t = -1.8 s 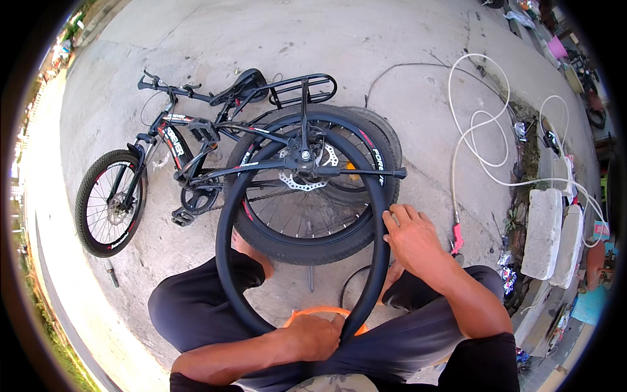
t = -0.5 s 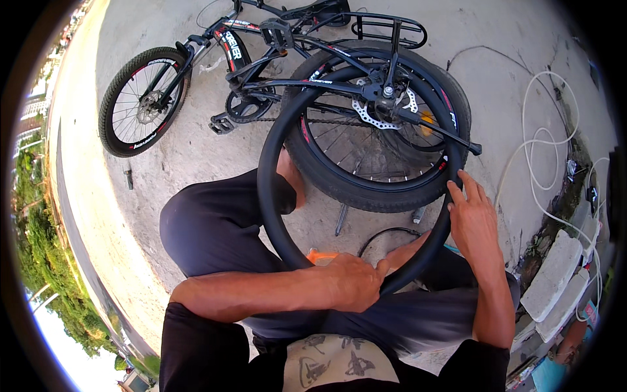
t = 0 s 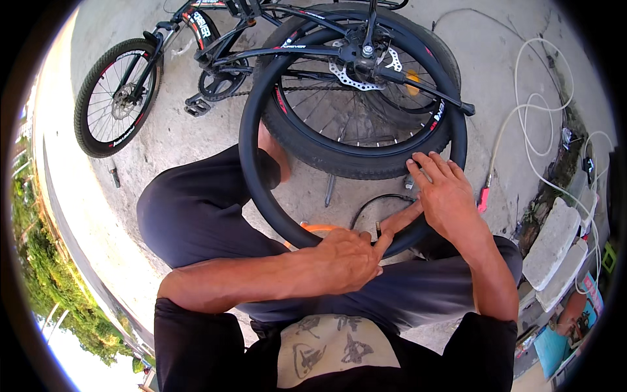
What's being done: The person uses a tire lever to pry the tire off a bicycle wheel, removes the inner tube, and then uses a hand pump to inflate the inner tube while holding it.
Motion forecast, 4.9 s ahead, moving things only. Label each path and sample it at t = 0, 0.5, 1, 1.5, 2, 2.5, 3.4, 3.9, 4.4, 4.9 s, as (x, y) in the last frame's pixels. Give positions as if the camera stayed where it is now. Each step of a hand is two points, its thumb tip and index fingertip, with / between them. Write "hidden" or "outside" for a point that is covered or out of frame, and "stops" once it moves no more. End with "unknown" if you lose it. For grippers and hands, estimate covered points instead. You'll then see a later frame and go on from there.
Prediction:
left hand: (373, 269)/(384, 231) (367, 264)/(392, 226) (355, 262)/(387, 226) (361, 258)/(387, 226) (354, 257)/(383, 227) (356, 257)/(384, 228) (353, 258)/(385, 229) (355, 257)/(384, 229) (352, 256)/(377, 230) (358, 265)/(384, 232)
right hand: (428, 192)/(416, 164) (444, 171)/(438, 142) (422, 203)/(405, 162) (441, 182)/(437, 149) (426, 197)/(418, 162) (445, 182)/(438, 148) (436, 189)/(430, 156) (436, 188)/(433, 151) (412, 210)/(409, 162) (440, 181)/(438, 143)

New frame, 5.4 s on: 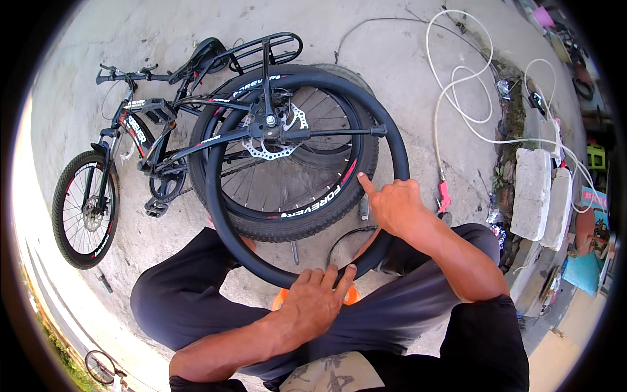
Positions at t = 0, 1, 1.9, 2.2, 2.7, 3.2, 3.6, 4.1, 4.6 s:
black inner tube: (374, 255) (370, 244) (376, 234) (376, 235) (380, 231) (383, 230) (384, 236) (361, 243) (361, 226)
left hand: (334, 307)/(347, 268) (330, 294)/(341, 254) (333, 293)/(346, 251) (334, 291)/(347, 250) (333, 291)/(347, 250) (337, 287)/(345, 249) (328, 295)/(325, 278) (325, 234)/(324, 182) (319, 225)/(330, 176)
right hand: (377, 211)/(367, 178) (374, 193)/(362, 163) (381, 178)/(371, 149) (380, 175)/(373, 147) (376, 168)/(378, 142) (400, 160)/(402, 149) (391, 156)/(401, 126) (345, 211)/(347, 178) (366, 189)/(371, 172)

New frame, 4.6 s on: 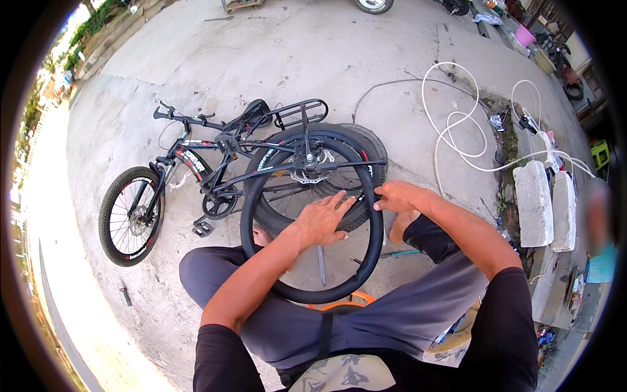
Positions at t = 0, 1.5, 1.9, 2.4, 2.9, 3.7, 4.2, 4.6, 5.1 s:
black inner tube: (375, 240) (374, 162) (374, 162) (374, 163) (373, 160) (384, 173) (373, 178) (372, 178) (370, 183)
left hand: (341, 236)/(348, 198) (393, 205)/(388, 169) (392, 206)/(389, 170) (392, 209)/(390, 174) (397, 209)/(392, 173) (392, 223)/(403, 211) (396, 227)/(393, 219) (390, 233)/(388, 225) (388, 239)/(385, 232)
right hand: (376, 208)/(380, 198) (352, 140)/(357, 149) (350, 137)/(354, 148) (358, 141)/(360, 151) (365, 147)/(368, 155) (389, 173)/(376, 167) (367, 151)/(368, 153) (363, 144)/(366, 146) (362, 146)/(365, 146)

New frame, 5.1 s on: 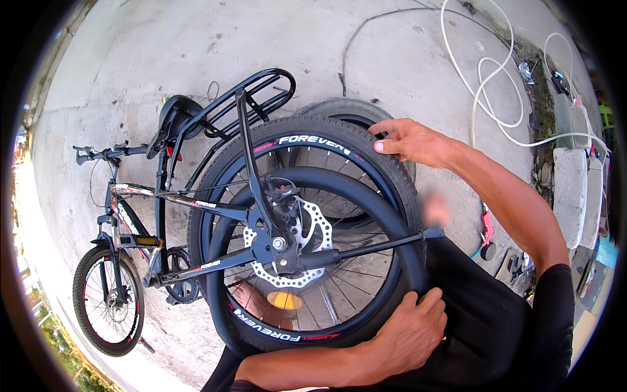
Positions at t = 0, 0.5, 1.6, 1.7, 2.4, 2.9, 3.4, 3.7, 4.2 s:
left hand: (428, 337)/(424, 327) (425, 328)/(425, 317) stops

